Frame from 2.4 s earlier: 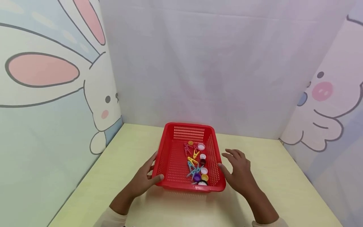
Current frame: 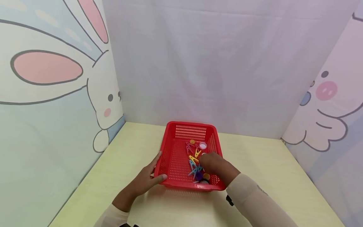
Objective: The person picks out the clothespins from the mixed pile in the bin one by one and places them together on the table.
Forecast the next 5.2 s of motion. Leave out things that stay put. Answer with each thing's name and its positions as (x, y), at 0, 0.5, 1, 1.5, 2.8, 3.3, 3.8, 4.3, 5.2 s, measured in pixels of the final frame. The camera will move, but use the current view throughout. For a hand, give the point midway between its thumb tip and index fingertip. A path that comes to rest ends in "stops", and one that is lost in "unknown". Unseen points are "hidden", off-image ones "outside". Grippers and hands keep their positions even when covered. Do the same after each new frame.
light blue clothespin: (199, 168) (199, 168) (199, 166) (199, 162) (229, 142) (228, 146) (224, 154) (224, 155) (224, 157)
right hand: (201, 173) (202, 173) (200, 170) (201, 169) (229, 145) (229, 150) (226, 161) (226, 163) (229, 161)

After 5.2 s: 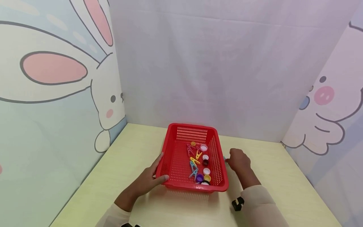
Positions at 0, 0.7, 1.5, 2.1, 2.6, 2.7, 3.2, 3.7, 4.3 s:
right hand: (230, 162) (225, 151) (199, 168) (197, 179) (196, 181) (196, 182) (196, 182) (194, 174) (194, 171)

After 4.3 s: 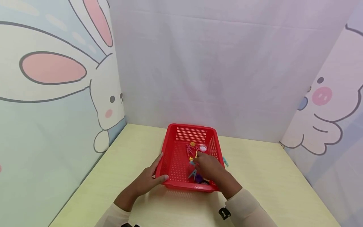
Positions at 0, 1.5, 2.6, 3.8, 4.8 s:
light blue clothespin: (192, 163) (219, 138) (233, 155) (231, 161) (231, 161)
right hand: (193, 170) (220, 143) (234, 156) (232, 164) (235, 163)

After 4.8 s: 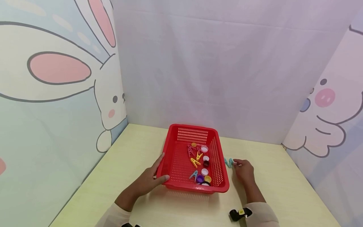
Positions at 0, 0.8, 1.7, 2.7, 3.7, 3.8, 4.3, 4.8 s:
light blue clothespin: hidden hidden hidden hidden (190, 181) (190, 180) (189, 172) (189, 166)
right hand: (236, 164) (237, 153) (199, 174) (192, 177) (190, 177) (190, 178) (190, 179) (189, 174)

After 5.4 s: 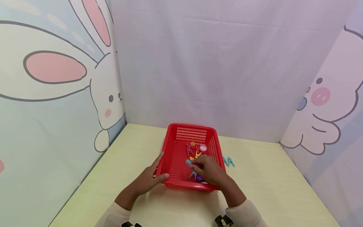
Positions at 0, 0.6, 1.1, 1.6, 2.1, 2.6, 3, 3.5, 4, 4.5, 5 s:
light blue clothespin: (190, 164) (196, 155) (212, 146) (230, 144) (239, 149) (241, 155) (239, 159) (236, 160) stops
right hand: (189, 171) (197, 161) (213, 150) (232, 146) (241, 152) (243, 157) (242, 161) (239, 164) (241, 165) (241, 164) (238, 160)

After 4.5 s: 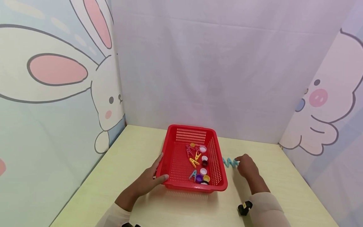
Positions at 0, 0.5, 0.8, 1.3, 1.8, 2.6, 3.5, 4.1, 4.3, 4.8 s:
light blue clothespin: (193, 175) (193, 175) (193, 175) (193, 175) (193, 175) (193, 175) (191, 176) (186, 173) stops
right hand: (240, 165) (238, 161) (235, 157) (227, 154) (217, 152) (194, 173) (188, 184) (189, 184) (188, 183) (185, 177)

